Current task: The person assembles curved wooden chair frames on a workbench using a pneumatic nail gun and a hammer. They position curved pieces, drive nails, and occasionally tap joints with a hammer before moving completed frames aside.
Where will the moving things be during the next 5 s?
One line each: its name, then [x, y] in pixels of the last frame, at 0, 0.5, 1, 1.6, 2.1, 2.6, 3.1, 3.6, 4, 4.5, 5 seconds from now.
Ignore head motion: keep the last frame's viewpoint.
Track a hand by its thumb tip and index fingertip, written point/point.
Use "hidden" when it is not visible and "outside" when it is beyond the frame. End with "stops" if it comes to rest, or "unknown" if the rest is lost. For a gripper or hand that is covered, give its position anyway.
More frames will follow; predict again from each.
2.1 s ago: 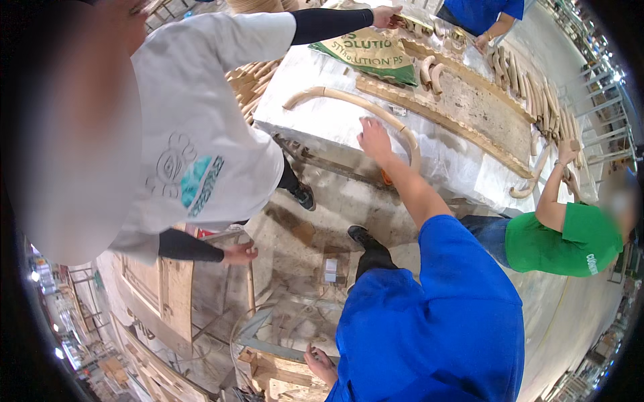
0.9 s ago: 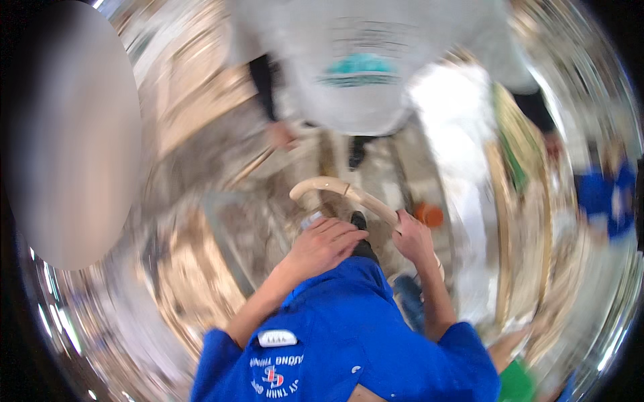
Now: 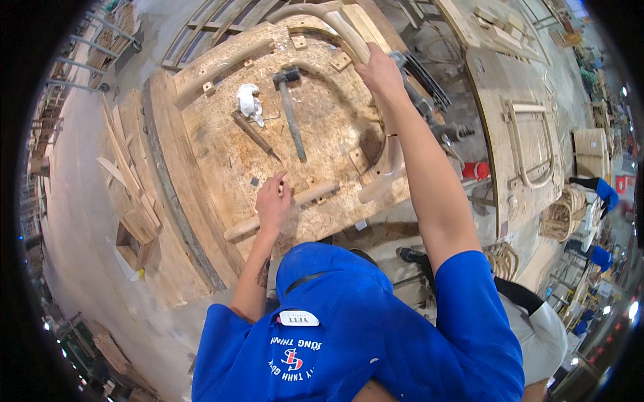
U-shaped curved wooden piece: [377, 85] [371, 90] [368, 97] [368, 94] [363, 90] [369, 99] [372, 106] [358, 87] [363, 93] [361, 86] [356, 81]
rubber-headed mallet: [290, 111] [290, 111] [281, 110] [282, 124] stops
straight round wooden leg: [284, 209] [284, 209] [284, 209] [284, 209] [282, 210] [297, 201] [299, 200] [293, 194] stops
left hand: [287, 184]/[284, 171] [303, 132]/[296, 114] [288, 140]/[283, 121] [286, 195]/[286, 185] [299, 214]/[293, 201] [313, 207]/[305, 194] [312, 204]/[304, 192] [290, 161]/[281, 148] [247, 59]/[240, 55] [256, 63]/[251, 55] [253, 61]/[248, 54]
right hand: [358, 64]/[369, 45] [352, 79]/[364, 68] [355, 79]/[363, 63] [353, 85]/[345, 61] [343, 106]/[336, 91] [363, 176]/[360, 167] [366, 169]/[362, 164] [306, 90]/[311, 75] [300, 41]/[320, 23] [306, 39]/[322, 30] [303, 39]/[319, 24]

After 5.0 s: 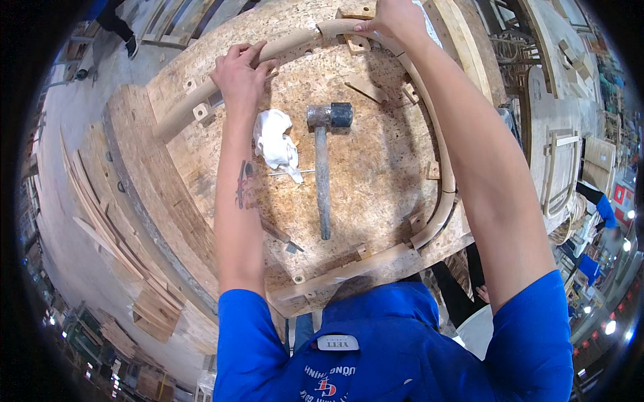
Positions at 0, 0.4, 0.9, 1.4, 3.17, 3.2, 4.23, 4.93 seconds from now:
U-shaped curved wooden piece: [436, 123] [438, 118] [439, 116] [444, 119] [448, 165] stops
rubber-headed mallet: [322, 164] [322, 164] [322, 164] [322, 164] [424, 68] [424, 63] [488, 223] [433, 278]
straight round wooden leg: [229, 75] [233, 78] [232, 79] [238, 77] [208, 116] stops
left hand: [272, 57]/[263, 44] [275, 41]/[268, 17] [274, 35]/[265, 17] [285, 33]/[275, 13] [296, 25]/[295, 13] [298, 25]/[297, 12] [296, 25]/[291, 13] unknown
right hand: [358, 30]/[385, 10] [356, 31]/[383, 5] [354, 29]/[382, 2] [361, 25]/outside [386, 73]/[389, 92] [390, 55]/[391, 75] [450, 219]/[455, 229] [418, 287]/[421, 287]

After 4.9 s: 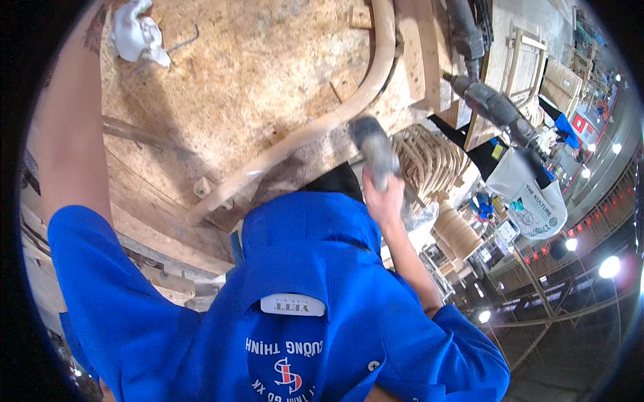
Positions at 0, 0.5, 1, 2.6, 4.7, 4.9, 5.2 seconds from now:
rubber-headed mallet: [379, 161] [428, 76] [232, 65] [222, 75] stops
pneumatic nail gun: [466, 25] [466, 25] [466, 25] [575, 175] [436, 91] [437, 41] outside
right hand: [361, 175]/[364, 175] [393, 87]/[393, 100] [306, 103]/[310, 86] [556, 206]/[570, 194] [423, 106]/[422, 106] [421, 42]/[422, 47] unknown

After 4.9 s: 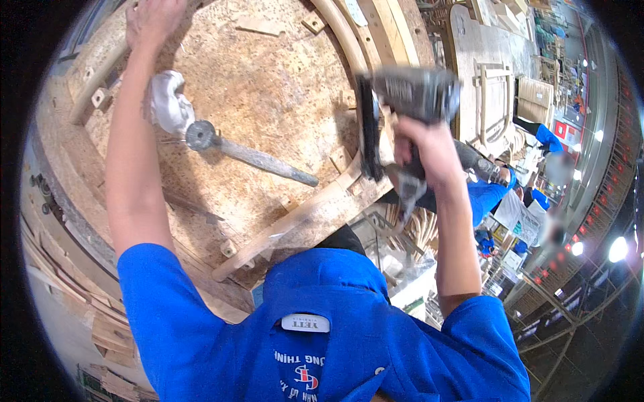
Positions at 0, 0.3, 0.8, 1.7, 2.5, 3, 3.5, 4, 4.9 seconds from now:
pneumatic nail gun: [404, 113] [364, 5] outside outside [356, 213] [357, 225] [340, 233] [340, 234] [316, 241]
flat wooden slat: hidden hidden hidden hidden [38, 255] [62, 308] [140, 187] [143, 186] [149, 178]
left hand: outside outside outside outside [62, 269]/[65, 275] [75, 309]/[68, 297] [183, 218]/[155, 211] [176, 201]/[147, 201] [197, 234]/[174, 214]
right hand: [392, 120]/[393, 124] outside outside outside [348, 226]/[359, 216] [349, 243]/[349, 224] [342, 252]/[339, 221] [343, 256]/[340, 224] [328, 251]/[323, 229]

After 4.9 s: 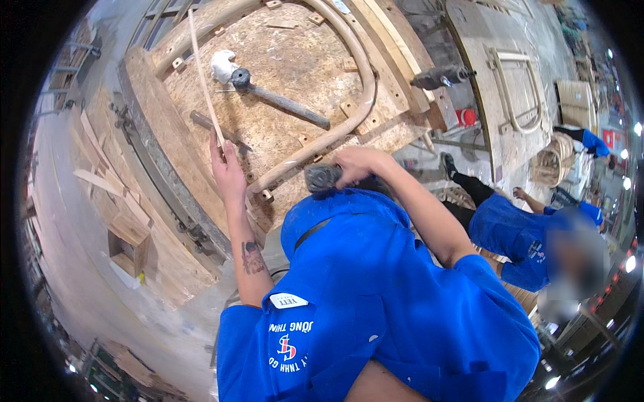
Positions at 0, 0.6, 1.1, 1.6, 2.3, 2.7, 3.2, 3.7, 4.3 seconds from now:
pneumatic nail gun: [330, 178] [318, 147] [318, 146] [326, 144] stops
flat wooden slat: [207, 95] [228, 118] [241, 117] [303, 107] [324, 109] [306, 133] [304, 151] [312, 163] [326, 184]
left hand: [229, 141]/[218, 130] [232, 151]/[240, 144] [239, 151]/[251, 145] [266, 173]/[282, 178] [284, 177]/[298, 175] [276, 191]/[296, 198] [272, 208]/[286, 218] [277, 216]/[291, 228] [268, 236]/[279, 247]
right hand: [341, 189]/[340, 173] [324, 146]/[312, 127] [328, 139]/[312, 118] [365, 21]/[367, 13] [394, 15]/[393, 12] [364, 28]/[361, 18] [363, 56]/[324, 73] [369, 74]/[337, 87] [384, 118]/[358, 115]

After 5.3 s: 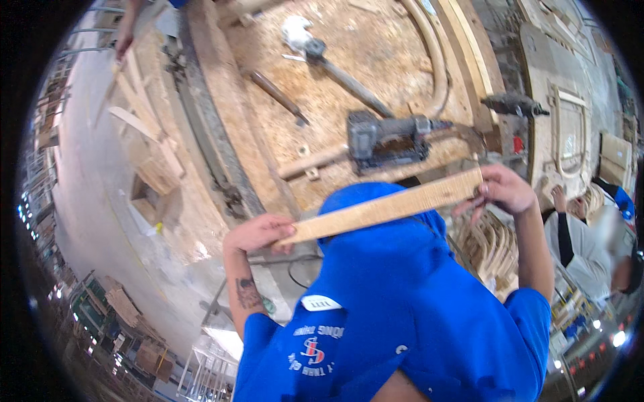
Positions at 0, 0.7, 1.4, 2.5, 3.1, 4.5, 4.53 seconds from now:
flat wooden slat: [377, 211] [367, 217] [373, 200] [370, 191] [360, 204] [345, 210] [349, 205]
left hand: [294, 229]/[297, 238] [282, 222]/[276, 236] [299, 217]/[289, 236] [306, 214]/[296, 228] [312, 224]/[296, 232] [285, 226]/[276, 240] [289, 225]/[279, 239]
right hand: [479, 188]/[454, 183] [462, 218]/[453, 229] [465, 185]/[456, 185] [452, 168]/[462, 167] [449, 175]/[455, 174] [440, 182]/[444, 187] [441, 177]/[447, 182]

